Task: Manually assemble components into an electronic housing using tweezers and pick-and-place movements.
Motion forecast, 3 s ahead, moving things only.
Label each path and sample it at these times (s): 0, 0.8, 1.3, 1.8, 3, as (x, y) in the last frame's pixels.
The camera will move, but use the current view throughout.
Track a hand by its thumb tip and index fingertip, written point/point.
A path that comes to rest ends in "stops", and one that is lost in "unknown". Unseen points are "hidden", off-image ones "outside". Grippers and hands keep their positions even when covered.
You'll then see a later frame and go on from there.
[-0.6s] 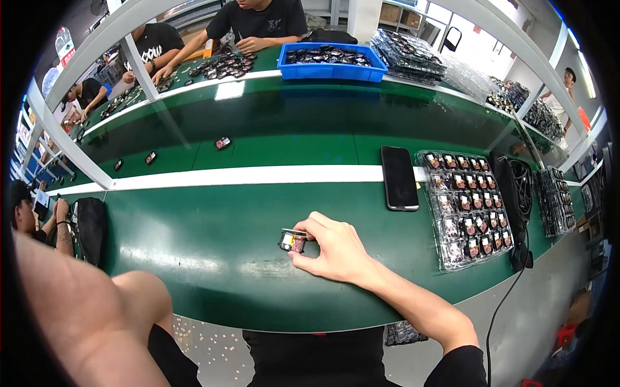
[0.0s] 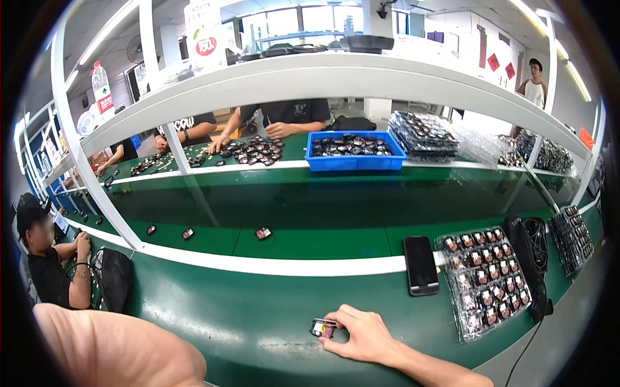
small black electronic housing: (323, 329) (329, 324) (426, 278) (462, 258) (460, 260)
small black electronic housing: (263, 233) (263, 233) (263, 233) (309, 253) (327, 307)
metal tweezers: (327, 320) (332, 316) (434, 271) (472, 256) (366, 305)
right hand: (325, 341)/(330, 321) (331, 332)/(336, 315) (423, 287)/(436, 270) (455, 266)/(468, 253) (360, 306)/(355, 299)

